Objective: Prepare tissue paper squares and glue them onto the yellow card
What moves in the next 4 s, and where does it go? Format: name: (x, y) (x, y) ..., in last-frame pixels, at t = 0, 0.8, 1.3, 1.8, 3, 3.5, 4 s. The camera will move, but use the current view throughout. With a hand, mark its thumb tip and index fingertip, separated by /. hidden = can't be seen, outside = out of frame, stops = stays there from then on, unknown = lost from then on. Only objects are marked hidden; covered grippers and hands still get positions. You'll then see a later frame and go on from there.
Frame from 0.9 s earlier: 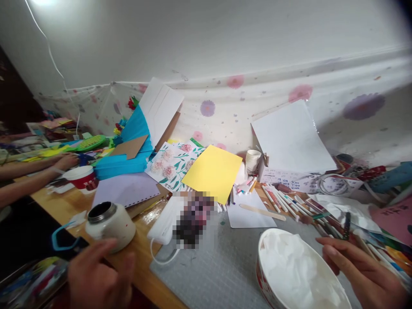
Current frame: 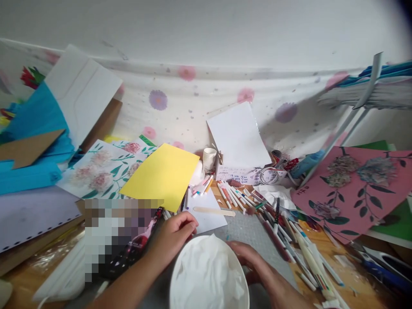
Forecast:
yellow card: (161, 175) (165, 178) (155, 150) (221, 185) (293, 199) (247, 221) outside
paper bowl with white tissue: (209, 276) (212, 271) (214, 267) (218, 278) (214, 197) (221, 198) (232, 201)
left hand: (199, 224)/(198, 232) (136, 183)/(132, 177) (137, 153)/(135, 152) (185, 191)/(185, 185) (205, 185)/(201, 184) (194, 173)/(194, 174) outside/(144, 262)

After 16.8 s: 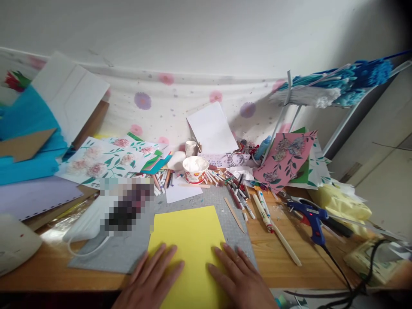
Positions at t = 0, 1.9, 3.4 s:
yellow card: (189, 256) outside outside
grey cutting mat: (177, 209) (172, 233) (184, 238)
left hand: (172, 298)/(185, 266) outside outside
right hand: (221, 286)/(207, 269) (243, 262)/(244, 268) (248, 296)/(239, 273)

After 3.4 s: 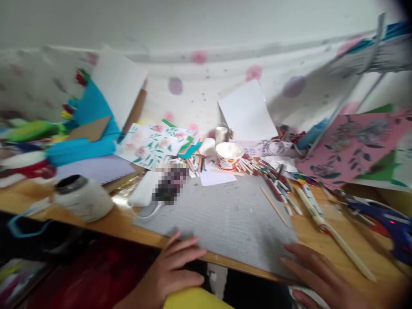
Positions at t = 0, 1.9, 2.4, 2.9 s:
yellow card: (194, 300) (183, 300) (139, 301) (216, 228)
grey cutting mat: (222, 216) (221, 217) (221, 225) (279, 234)
left hand: (194, 291)/(199, 281) (167, 295)/(176, 292) (169, 298)/(179, 270) (194, 228)/(191, 216)
right hand: (292, 285)/(281, 260) (262, 258)/(241, 246) unknown

